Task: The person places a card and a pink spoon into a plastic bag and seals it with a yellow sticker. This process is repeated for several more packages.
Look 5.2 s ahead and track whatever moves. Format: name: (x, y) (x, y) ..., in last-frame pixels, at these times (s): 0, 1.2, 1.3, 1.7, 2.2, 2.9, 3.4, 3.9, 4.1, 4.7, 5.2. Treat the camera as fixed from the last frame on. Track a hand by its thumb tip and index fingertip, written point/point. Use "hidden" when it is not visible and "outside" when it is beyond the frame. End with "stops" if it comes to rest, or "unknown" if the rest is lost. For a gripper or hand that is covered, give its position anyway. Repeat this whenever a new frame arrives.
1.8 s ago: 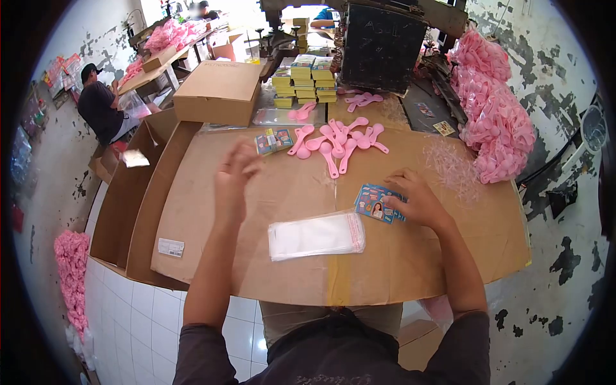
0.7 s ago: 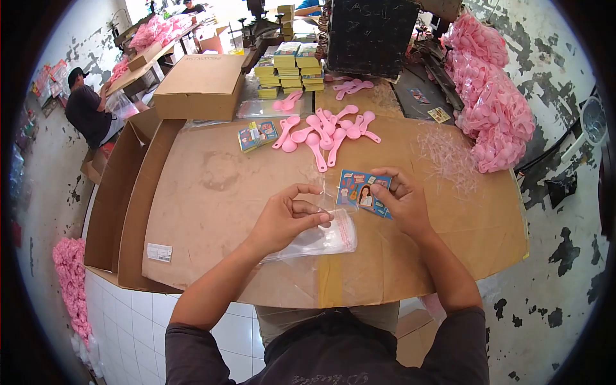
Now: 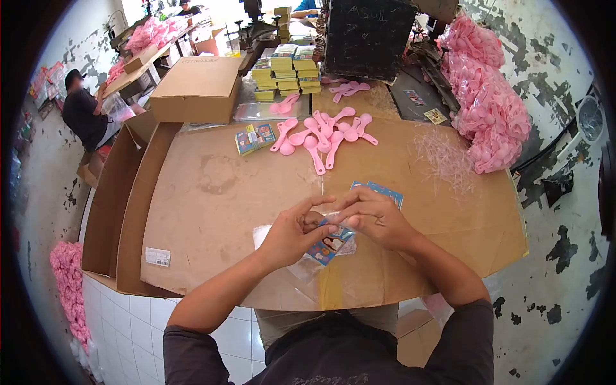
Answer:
blue picture card with yellow back: (327, 242) (323, 234) (322, 233) (327, 238) (322, 240) (326, 242) (314, 256) (358, 209) (352, 221) (335, 252) (325, 238)
clear plastic bag: (318, 250) (316, 242) (315, 241) (321, 245) (318, 247) (321, 249) (313, 254) (360, 205) (348, 209) (336, 246) (327, 233)
pink plastic spoon: hidden (352, 149) (356, 141) (356, 188) (348, 201) (347, 202) (311, 256) (364, 210) (351, 211) (344, 215) (339, 218)
left hand: (334, 229)/(333, 201) (328, 222)/(331, 204) (326, 222)/(329, 202) (332, 225)/(335, 211) (331, 225)/(336, 206) (328, 220)/(328, 210) (328, 224)/(328, 215) (325, 224)/(328, 183) (342, 225)/(340, 186) (337, 219)/(334, 192) (327, 212)/(329, 195)
right hand: (349, 217)/(343, 206) (359, 156)/(349, 142) (361, 152)/(354, 131) (360, 186)/(365, 147) (357, 192)/(364, 164) (355, 192)/(363, 170) (336, 226)/(327, 211) (375, 196)/(362, 192) (362, 198)/(354, 187) (345, 205)/(344, 195) (432, 164)/(428, 171)

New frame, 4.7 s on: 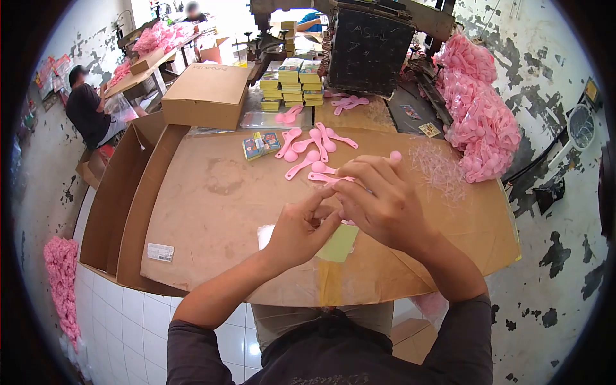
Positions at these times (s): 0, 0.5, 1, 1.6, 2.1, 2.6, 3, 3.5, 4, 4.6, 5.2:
blue picture card with yellow back: (338, 243) (328, 233) (328, 225) (335, 231) (338, 231) (338, 232) (337, 233) (333, 214) (136, 158) hidden hidden
clear plastic bag: (338, 239) (329, 230) (328, 221) (335, 228) (338, 230) (338, 232) (338, 232) (333, 214) (136, 158) hidden hidden
pink plastic spoon: (345, 211) (340, 215) (336, 200) hidden hidden hidden hidden hidden hidden hidden hidden
blue picture card with yellow back: (370, 204) (370, 204) (370, 204) (370, 204) (370, 204) (370, 204) (370, 204) (370, 204) (370, 204) (366, 201) (347, 216)
clear plastic bag: hidden hidden hidden hidden hidden hidden hidden hidden (305, 238) (313, 237) (303, 226)
left hand: (339, 215)/(337, 191) (330, 209)/(332, 195) (318, 197)/(326, 197) (326, 205)/(333, 201) (321, 213)/(330, 206) (324, 214)/(327, 207) (324, 215)/(327, 209) (326, 211)/(328, 201) (216, 157)/(223, 140) (317, 220)/(313, 211) (305, 197)/(303, 191)
right hand: (348, 198)/(347, 189) (422, 167)/(420, 173) (390, 194)/(386, 178) (348, 207)/(343, 204) (355, 210)/(348, 206) (356, 213)/(349, 209) (356, 212)/(349, 202) (349, 214)/(341, 199) (380, 206)/(378, 192) (375, 199)/(373, 193) (358, 216)/(353, 202)

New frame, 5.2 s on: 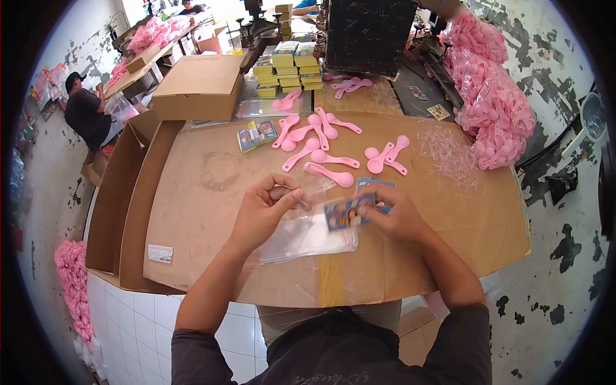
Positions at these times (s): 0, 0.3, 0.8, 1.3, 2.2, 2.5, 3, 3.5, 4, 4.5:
blue picture card with yellow back: (348, 212) (364, 183) (341, 215) (317, 234) (322, 238) (326, 242) (347, 231) (336, 252) (331, 234) (336, 232)
clear plastic bag: (300, 223) (308, 230) (318, 240) (314, 238) (318, 240) (329, 238) (344, 222) (335, 246) (332, 230) (336, 230)
pink plastic spoon: (330, 174) (330, 174) (330, 174) (326, 173) (313, 240) (322, 246) (323, 261) (324, 274) (329, 257) (332, 255)
left hand: (301, 193)/(299, 186) (317, 210)/(313, 198) (332, 227)/(333, 209) (321, 212)/(323, 202) (321, 212)/(329, 204) (320, 216)/(332, 195) (331, 221)/(332, 188) (331, 226)/(334, 195) (321, 212)/(327, 190) (325, 207)/(330, 190)
right hand: (360, 211)/(355, 196) (378, 181)/(380, 161) (355, 204)/(354, 190) (320, 173)/(315, 161) (345, 191)/(334, 173) (348, 213)/(340, 210) (354, 201)/(349, 191) (346, 207)/(345, 193) (461, 146)/(457, 140) (351, 221)/(342, 201)

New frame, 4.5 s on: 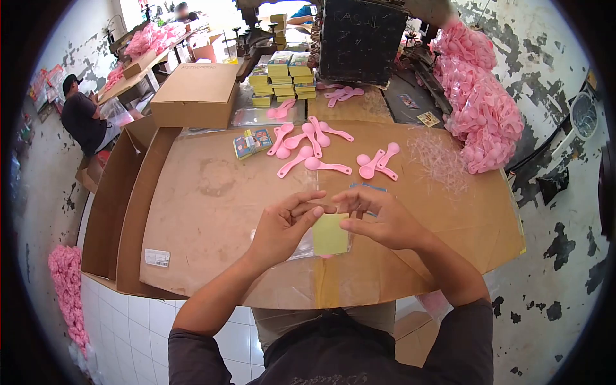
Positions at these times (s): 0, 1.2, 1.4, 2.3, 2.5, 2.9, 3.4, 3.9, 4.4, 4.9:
blue picture card with yellow back: (330, 234) (336, 232) (333, 228) (127, 186) hidden hidden hidden hidden hidden hidden
clear plastic bag: (330, 232) (335, 233) (333, 230) (127, 186) hidden hidden hidden hidden hidden hidden
blue picture card with yellow back: (368, 199) (368, 199) (368, 199) (368, 199) (368, 198) (346, 233) (345, 214) (335, 224) (337, 224) (349, 200)
clear plastic bag: hidden hidden hidden (302, 238) (307, 237) (306, 234) (294, 234) (316, 230) (321, 233) (309, 249)
left hand: (320, 210)/(324, 194) (316, 215)/(324, 208) (314, 212)/(321, 204) (281, 194)/(280, 180) (313, 224)/(312, 210) (313, 214)/(309, 209) (303, 203)/(303, 190) (314, 210)/(314, 198) (321, 216)/(321, 202) (322, 219)/(322, 218)
right hand: (344, 222)/(336, 204) (352, 212)/(344, 206) (350, 209)/(342, 199) (381, 197)/(381, 183) (383, 193)/(383, 184) (359, 224)/(354, 219) (357, 212)/(353, 206) (342, 226)/(340, 220) (339, 226)/(340, 220) (358, 205)/(357, 196)

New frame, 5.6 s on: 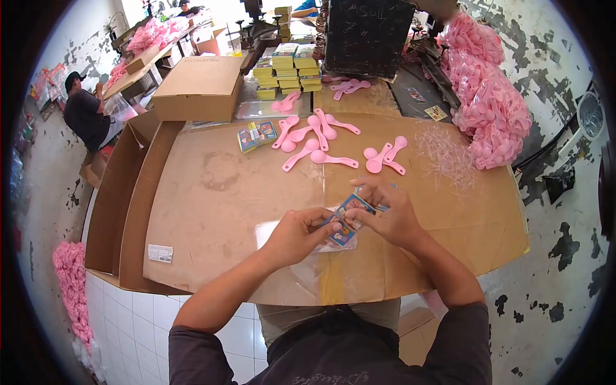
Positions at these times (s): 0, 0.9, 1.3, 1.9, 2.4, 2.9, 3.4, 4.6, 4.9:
blue picture card with yellow back: (347, 218) (324, 231) (327, 243) (329, 237) (338, 242) (333, 255) (331, 233) (341, 233) (342, 231)
clear plastic bag: (320, 243) (318, 241) (323, 248) (332, 237) (338, 238) (333, 251) (333, 232) (342, 232) (343, 231)
pink plastic spoon: (395, 149) (383, 160) (346, 190) (328, 246) hidden hidden hidden (344, 257) (345, 256)
left hand: (336, 225)/(337, 225) (327, 211)/(330, 208) (333, 217)/(339, 213) (320, 212)/(334, 193) (334, 225)/(339, 192) (334, 231)/(339, 200) (322, 208)/(328, 185) (324, 214)/(334, 205) (323, 211)/(335, 203)
right hand: (355, 212)/(351, 195) (386, 152)/(384, 135) (357, 178)/(354, 152) (352, 214)/(346, 205) (355, 206)/(353, 194) (348, 195)/(349, 186) (463, 148)/(462, 137) (363, 209)/(353, 203) (364, 210)/(354, 206)

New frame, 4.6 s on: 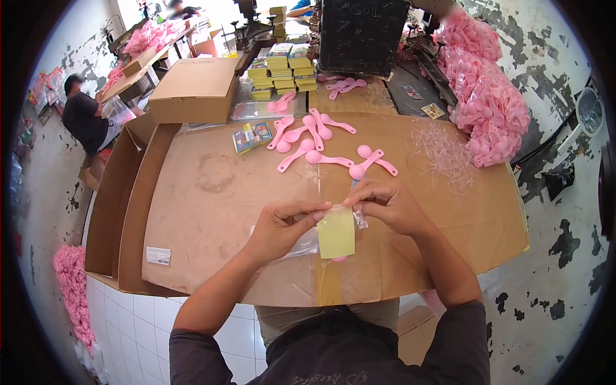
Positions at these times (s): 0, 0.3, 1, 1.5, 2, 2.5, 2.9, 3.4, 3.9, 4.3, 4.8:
blue picture card with yellow back: (336, 234) (336, 232) (322, 208) (147, 181) stops
clear plastic bag: (337, 233) (337, 232) (323, 210) (147, 181) stops
pink plastic spoon: (339, 258) (341, 258) (328, 245) hidden hidden hidden hidden hidden hidden hidden hidden
blue picture card with yellow back: (372, 195) (372, 195) (372, 195) (372, 195) (360, 203) (348, 217) (359, 192) (341, 216) (321, 228) (318, 224) (328, 238)
clear plastic bag: hidden hidden hidden (305, 236) (310, 231) (300, 221) (305, 231) (312, 238) (313, 239) (311, 237) (319, 246)
pink plastic spoon: (378, 160) (378, 160) (378, 160) (378, 160) (378, 160) (378, 160) (378, 160) (378, 160) (378, 160) (392, 169) (349, 204)
left hand: (318, 215)/(328, 206) (317, 212)/(329, 204) (308, 216)/(313, 205) (303, 212)/(301, 200) (311, 214)/(310, 204) (304, 201)/(305, 178) (317, 213)/(316, 193) (327, 226)/(329, 208) (320, 214)/(323, 206) (319, 211)/(323, 201) (329, 223)/(336, 213)
right hand: (357, 209)/(347, 204) (359, 211)/(349, 207) (357, 196)/(348, 185) (385, 193)/(386, 177) (376, 200)/(375, 194) (359, 209)/(357, 203) (371, 186)/(372, 178) (351, 208)/(352, 194) (390, 172)/(388, 162) (408, 158)/(406, 148) (371, 183)/(372, 164)

